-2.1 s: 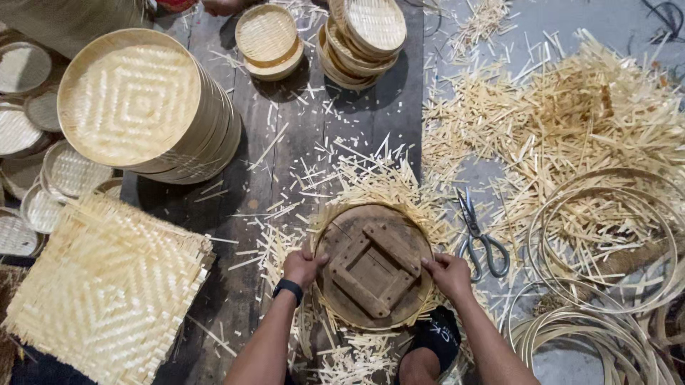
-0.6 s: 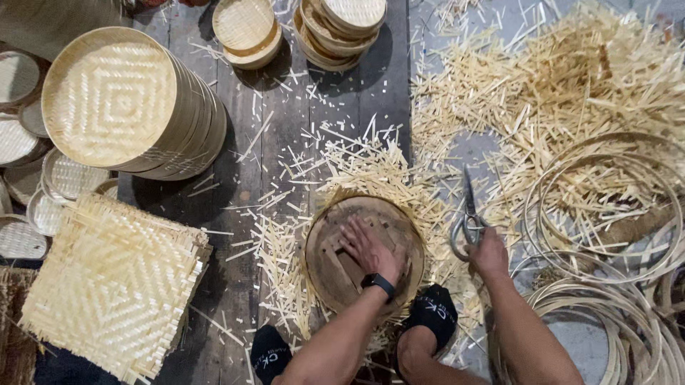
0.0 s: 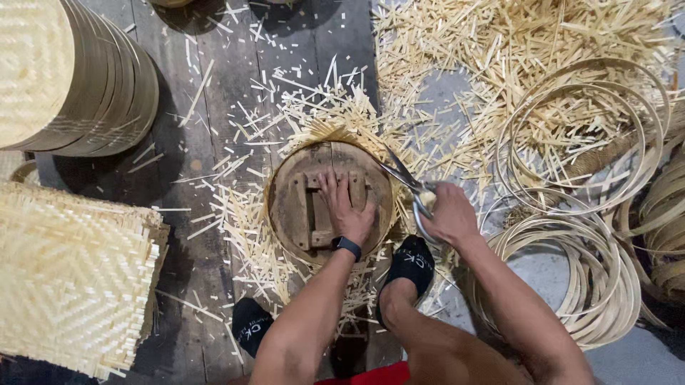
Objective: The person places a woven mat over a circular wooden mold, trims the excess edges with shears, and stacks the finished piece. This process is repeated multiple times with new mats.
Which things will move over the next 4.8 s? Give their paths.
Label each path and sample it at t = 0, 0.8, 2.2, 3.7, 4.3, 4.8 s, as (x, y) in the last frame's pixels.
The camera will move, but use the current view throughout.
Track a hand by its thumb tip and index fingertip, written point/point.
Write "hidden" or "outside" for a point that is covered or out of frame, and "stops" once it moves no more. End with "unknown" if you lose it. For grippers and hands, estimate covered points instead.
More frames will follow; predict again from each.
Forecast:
metal shears: (415, 188) (418, 186) (394, 170) (390, 174) (402, 181) (408, 179)
left hand: (370, 202)/(347, 173) (357, 233)/(361, 193) (361, 243)/(343, 195) (365, 233)/(343, 182) (349, 255)/(358, 203) (365, 221)/(325, 195)
right hand: (417, 206)/(434, 186) (423, 193)/(435, 186) (402, 186)/(418, 162) (407, 191)/(422, 185) (419, 191)/(425, 187) (404, 202)/(429, 193)

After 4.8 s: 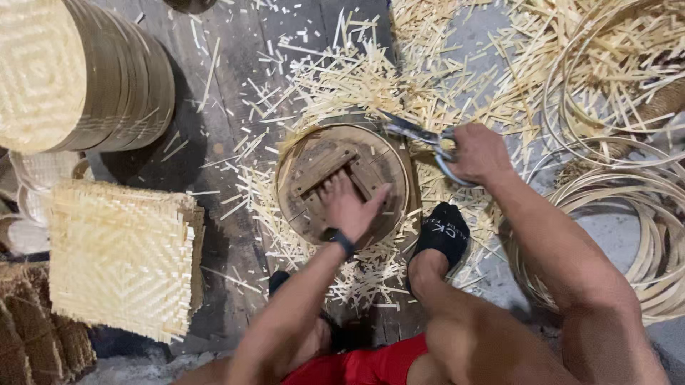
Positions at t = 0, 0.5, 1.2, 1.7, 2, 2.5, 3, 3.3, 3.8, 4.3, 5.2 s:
metal shears: (433, 141) (425, 146) (417, 144) (425, 142) (400, 134) (477, 120) (483, 123) stops
round wooden mold: (342, 185) (348, 184) (349, 184) (350, 188) (352, 189) (353, 190) (352, 197) (354, 194) (362, 174) (363, 171) (415, 182)
round woven bamboo tray: (342, 185) (348, 184) (349, 185) (350, 188) (352, 189) (352, 190) (352, 197) (353, 194) (362, 174) (363, 171) (320, 150)
left hand: (388, 192)/(345, 167) (385, 220)/(364, 178) (360, 223)/(372, 188) (344, 232)/(367, 207) (348, 240)/(365, 210) (361, 145)/(359, 135) (379, 133)/(369, 133) (335, 124)/(326, 141) (301, 165)/(296, 165) (339, 224)/(327, 223) (275, 185)/(275, 172)
right hand: (431, 167)/(460, 155) (441, 151)/(455, 139) (428, 150)/(443, 151) (440, 154)/(458, 151) (417, 149)/(436, 131) (473, 156)/(507, 126) (406, 178)/(410, 182) (409, 191)/(414, 200) (422, 169)/(424, 166) (421, 179)/(422, 180) (474, 153)/(434, 157)

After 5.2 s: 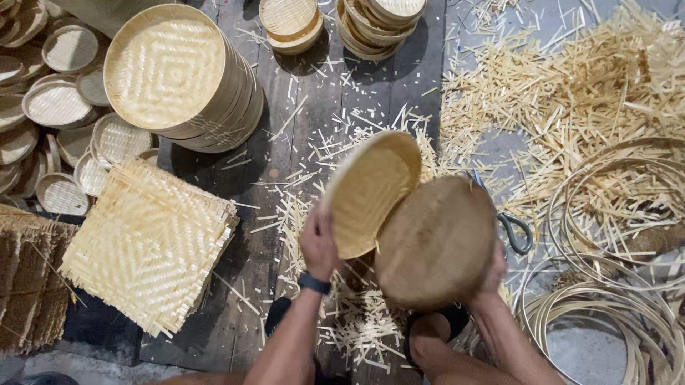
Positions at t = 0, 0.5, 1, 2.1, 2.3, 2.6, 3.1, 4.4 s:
round wooden mold: (437, 243) (398, 242) (399, 221) stops
round woven bamboo tray: (369, 192) (340, 189) (369, 208) (115, 57) (124, 58) (129, 60) (133, 59) (158, 85)
square woven bamboo mat: (148, 246) (148, 246) (148, 246) (148, 246) (148, 246) (148, 246) (148, 246) (336, 215)
left hand: (326, 208)/(324, 200) (263, 170)/(267, 194) (433, 255)/(428, 226) (190, 118)/(198, 101) (195, 118)/(204, 104) (196, 117)/(206, 108) (197, 120)/(201, 99) (353, 259)/(362, 251)
right hand: (493, 230)/(455, 228) (446, 241)/(416, 241) (433, 277)/(435, 280) (433, 269)/(435, 271) (433, 268)/(432, 271) (434, 271)/(434, 271) (434, 272)/(435, 273) (452, 248)/(439, 249)

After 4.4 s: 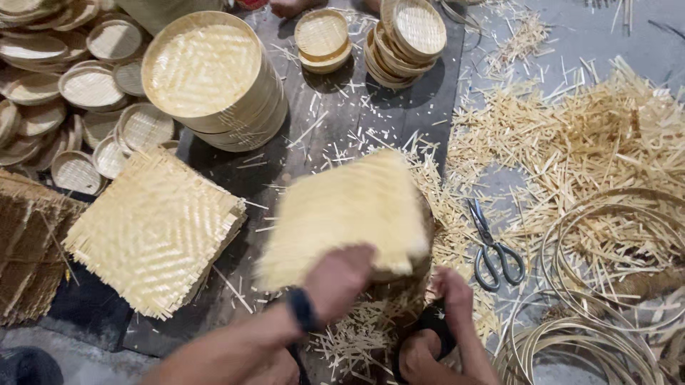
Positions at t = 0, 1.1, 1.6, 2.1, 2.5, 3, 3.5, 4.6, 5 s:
square woven bamboo mat: (342, 222) (378, 230) (375, 226) (405, 230) (381, 219) (371, 218) (376, 223) stops
thin bamboo hoop: hidden hidden hidden hidden hidden hidden (626, 244) (391, 367) (366, 242)
left hand: (357, 261)/(366, 255) (331, 221)/(317, 222) (331, 222)/(315, 218) (373, 273)/(376, 276) (330, 220)/(325, 216) (364, 254)/(372, 217) (376, 278)/(367, 223) (345, 229)/(343, 275) (309, 200)/(314, 246)
right hand: (449, 269)/(436, 269) (372, 254)/(378, 224) (373, 257)/(382, 226) (374, 260)/(383, 229) (373, 257)/(382, 227) (396, 247)/(403, 222) (576, 261)/(577, 258) (333, 284)/(366, 281) (503, 231)/(485, 226)

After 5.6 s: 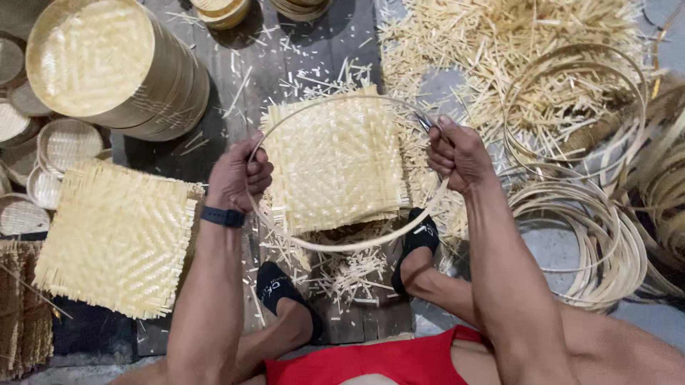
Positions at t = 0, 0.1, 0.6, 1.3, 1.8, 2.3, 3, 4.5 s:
thin bamboo hoop: (348, 171) (342, 166) (335, 161) (334, 160) (337, 167) (340, 168) (343, 164) (342, 171)
left hand: (255, 131)/(258, 156) (246, 133)/(259, 150) (281, 169)/(274, 165) (282, 177)/(275, 169) (285, 171)/(279, 169) (286, 173)/(280, 171) (323, 110)/(320, 108) (329, 104)/(327, 118)
right hand: (439, 115)/(427, 135) (434, 121)/(412, 131) (391, 149)/(397, 139) (390, 151)/(394, 144) (388, 153)/(394, 146) (387, 152)/(390, 147) (330, 222)/(319, 180) (362, 108)/(366, 116)

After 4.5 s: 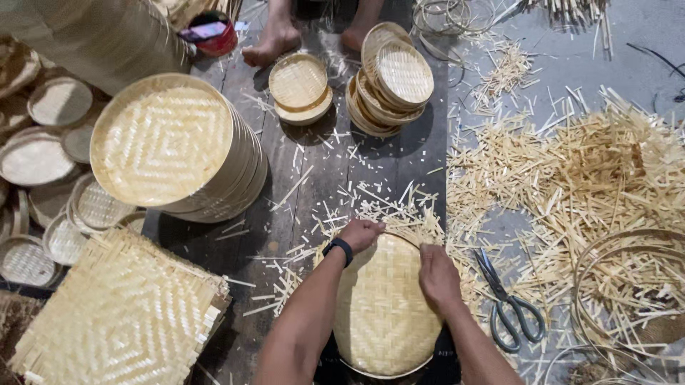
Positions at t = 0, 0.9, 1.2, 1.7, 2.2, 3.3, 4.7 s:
round wooden mold: hidden hidden hidden hidden hidden (409, 302) (394, 326)
square woven bamboo mat: (385, 305) (387, 305) (383, 305) (382, 305) (386, 299) (411, 319) (397, 329)
thin bamboo hoop: (386, 305) (387, 305) (383, 304) (386, 304) (386, 295) (410, 320) (394, 328)
left hand: (385, 225)/(378, 234) (386, 227)/(375, 240) (376, 219)/(366, 219) (331, 243)/(331, 263) (320, 260)/(312, 258) (293, 276)/(313, 280) (432, 317)/(383, 284)
right hand: (425, 247)/(424, 250) (434, 248)/(434, 263) (391, 226)/(396, 218) (334, 243)/(349, 237) (462, 300)/(462, 277) (525, 295)/(493, 291) (500, 329)/(530, 307)

